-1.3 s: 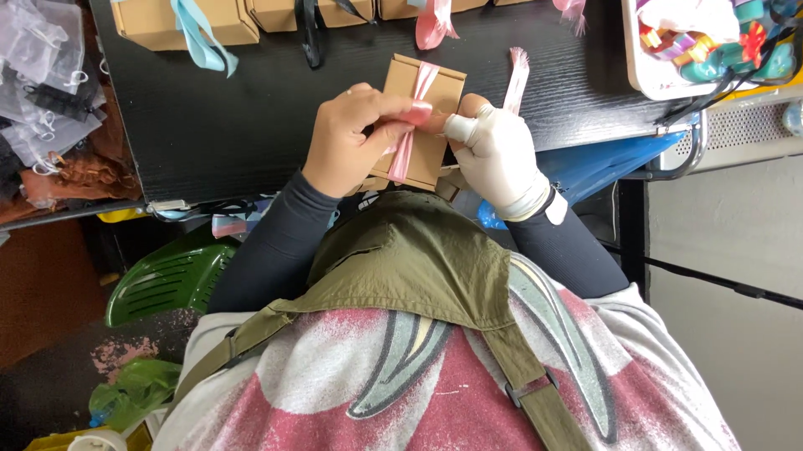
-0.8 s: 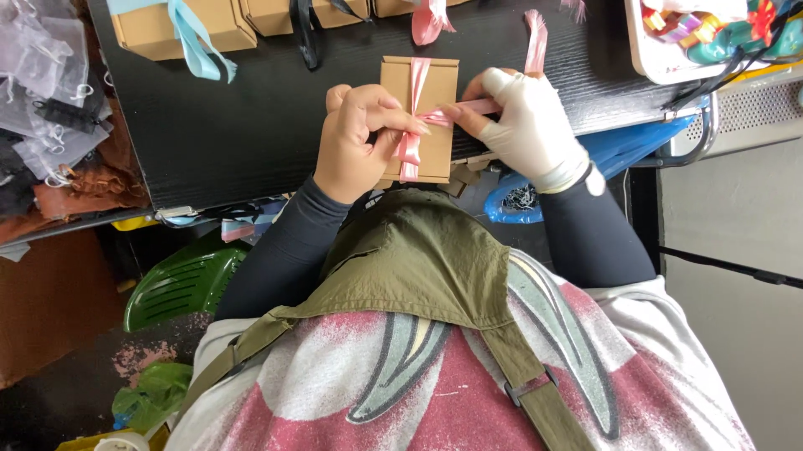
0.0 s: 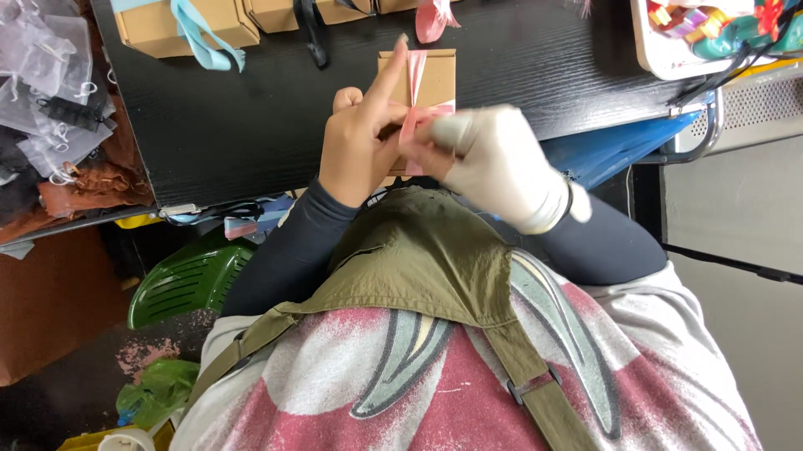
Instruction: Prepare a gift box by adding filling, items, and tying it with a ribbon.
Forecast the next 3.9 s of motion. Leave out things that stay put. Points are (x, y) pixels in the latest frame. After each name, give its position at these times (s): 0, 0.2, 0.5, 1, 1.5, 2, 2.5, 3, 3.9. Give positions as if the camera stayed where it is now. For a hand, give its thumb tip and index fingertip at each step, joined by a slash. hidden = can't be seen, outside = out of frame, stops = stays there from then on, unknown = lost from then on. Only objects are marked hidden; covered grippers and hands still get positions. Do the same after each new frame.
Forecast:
small brown cardboard gift box: (417, 113) (415, 116) (421, 128) (425, 137) (425, 140) (420, 134) (413, 135) (416, 134) outside
pink satin ribbon: (415, 120) (416, 119) (419, 128) (422, 132) (431, 130) (420, 128) (413, 132) (415, 132) outside
left hand: (424, 124)/(410, 57) (410, 119)/(418, 89) (412, 121)/(423, 115) (417, 131)/(426, 135) (426, 135)/(424, 112) (398, 127)/(377, 111) (368, 140)/(361, 129) (375, 159)/(345, 157) (354, 34)/outside
right hand: (409, 144)/(418, 146) (423, 168)/(443, 160) (445, 137)/(459, 122) (430, 127)/(450, 118) (500, 97)/(526, 65) (448, 130)/(466, 120) (452, 129)/(481, 117) (455, 117)/(475, 108) (485, 121)/(490, 76)

